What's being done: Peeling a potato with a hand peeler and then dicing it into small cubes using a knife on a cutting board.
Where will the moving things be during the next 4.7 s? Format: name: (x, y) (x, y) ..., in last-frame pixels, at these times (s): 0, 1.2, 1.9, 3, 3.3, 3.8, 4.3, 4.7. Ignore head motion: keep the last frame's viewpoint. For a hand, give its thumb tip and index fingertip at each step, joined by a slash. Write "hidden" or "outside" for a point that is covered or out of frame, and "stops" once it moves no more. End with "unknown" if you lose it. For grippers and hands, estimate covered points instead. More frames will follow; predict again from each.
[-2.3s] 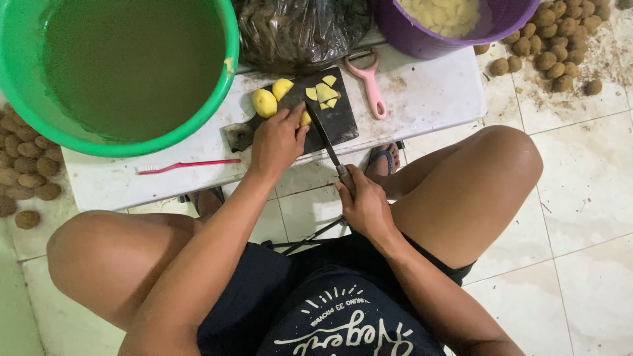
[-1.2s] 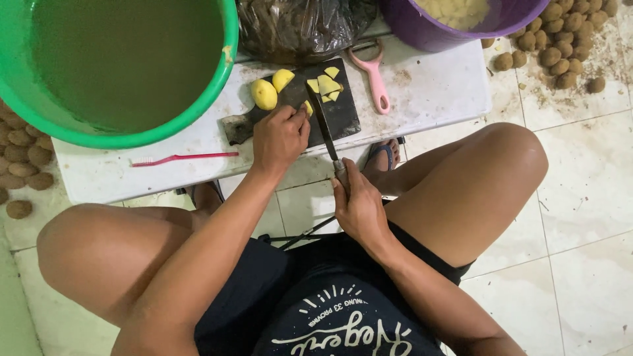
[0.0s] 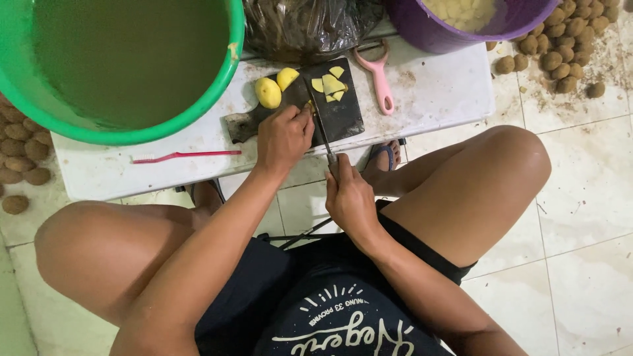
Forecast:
kitchen knife: (325, 138) (330, 147) (330, 152) (330, 149) (329, 148) (328, 148) (335, 155) (332, 151)
right hand: (328, 174)/(339, 154) (335, 188)/(346, 166) (334, 191)/(346, 172) (333, 185)/(344, 166) (333, 186)/(344, 165) (330, 185)/(341, 164) (342, 195)/(354, 179) (340, 190)/(353, 172)

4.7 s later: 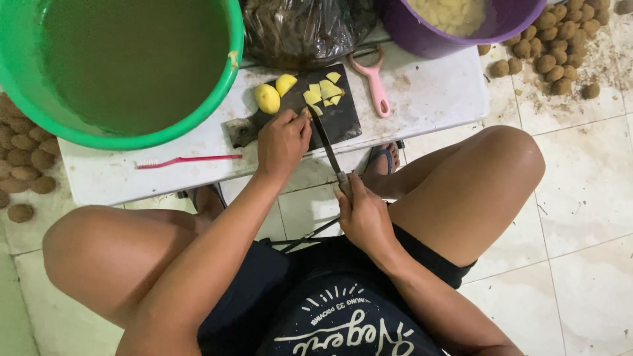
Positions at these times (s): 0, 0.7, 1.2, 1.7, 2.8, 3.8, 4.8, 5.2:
kitchen knife: (330, 153) (332, 151) (325, 150) (339, 169) (322, 145) (329, 154) (340, 164) (330, 155)
right hand: (339, 191)/(351, 174) (339, 193)/(351, 172) (329, 187)/(341, 167) (348, 207)/(359, 189) (330, 183)/(340, 166) (337, 194)/(348, 175) (347, 206)/(360, 186) (338, 195)/(352, 177)

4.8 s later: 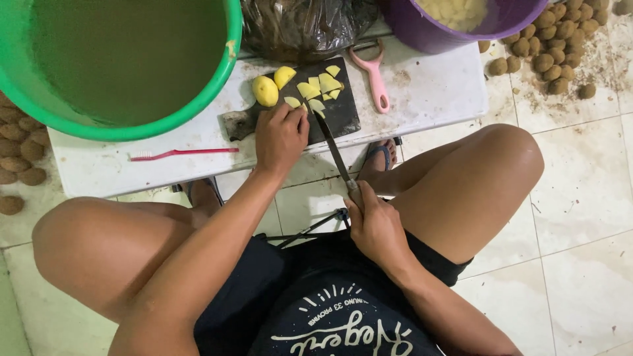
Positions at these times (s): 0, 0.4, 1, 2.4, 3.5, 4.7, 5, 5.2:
kitchen knife: (338, 160) (329, 151) (328, 149) (331, 153) (332, 155) (327, 150) (339, 161) (333, 156)
right hand: (345, 202)/(358, 182) (337, 192)/(350, 173) (335, 189)/(348, 169) (339, 190)/(352, 170) (342, 191)/(352, 171) (336, 189)/(347, 167) (349, 202)/(360, 181) (346, 195)/(355, 172)

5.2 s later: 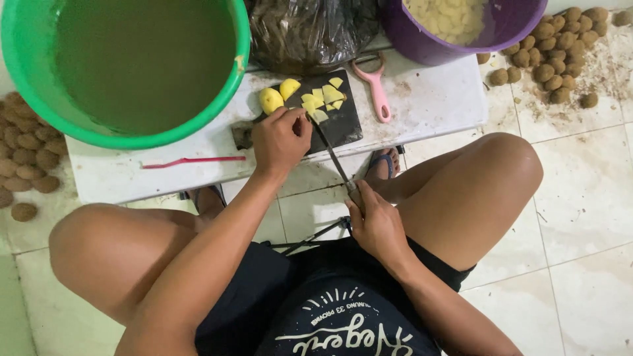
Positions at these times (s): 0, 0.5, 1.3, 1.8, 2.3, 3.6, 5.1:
kitchen knife: (336, 163) (339, 144) (376, 145) (358, 149) (344, 152) (326, 155) (336, 157)
peeled potato quarter: (289, 88) (289, 88) (295, 88) (301, 100) (298, 99) (289, 89) (289, 89)
left hand: (302, 117)/(304, 114) (281, 101)/(286, 94) (301, 102)/(300, 80) (298, 110)/(296, 98) (301, 131)/(299, 116) (306, 128)/(302, 126) (305, 126)/(302, 115)
right hand: (348, 201)/(357, 179) (346, 182)/(356, 164) (396, 186)/(402, 162) (368, 187)/(377, 161) (354, 185)/(362, 164) (335, 196)/(345, 176) (349, 198)/(359, 180)

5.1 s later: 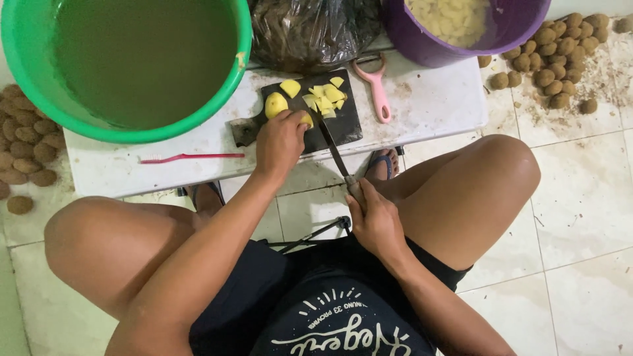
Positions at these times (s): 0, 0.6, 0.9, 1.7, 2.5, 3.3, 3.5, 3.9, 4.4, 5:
right hand: (348, 198)/(359, 180) (338, 193)/(349, 174) (334, 193)/(345, 175) (341, 196)/(353, 178) (336, 194)/(346, 174) (340, 200)/(352, 181) (343, 202)/(359, 182) (334, 196)/(345, 175) stops

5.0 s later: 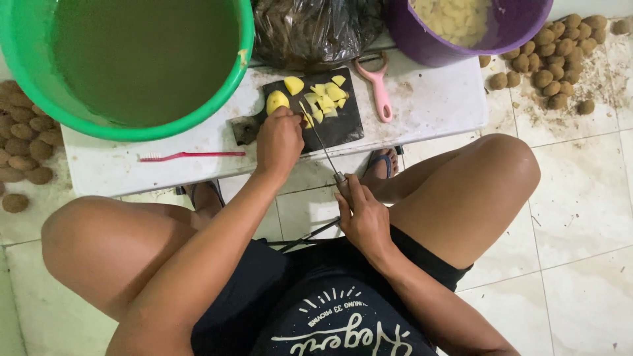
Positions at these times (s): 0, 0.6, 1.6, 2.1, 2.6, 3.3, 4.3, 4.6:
kitchen knife: (327, 155) (328, 157) (335, 157) (328, 157) (338, 166) (329, 159) stops
right hand: (338, 195)/(347, 174) (337, 194)/(345, 174) (345, 198)/(357, 177) (337, 195)/(346, 174) (347, 205)/(358, 184) (341, 195)/(349, 174) (345, 200)/(356, 179) (344, 197)/(352, 176)

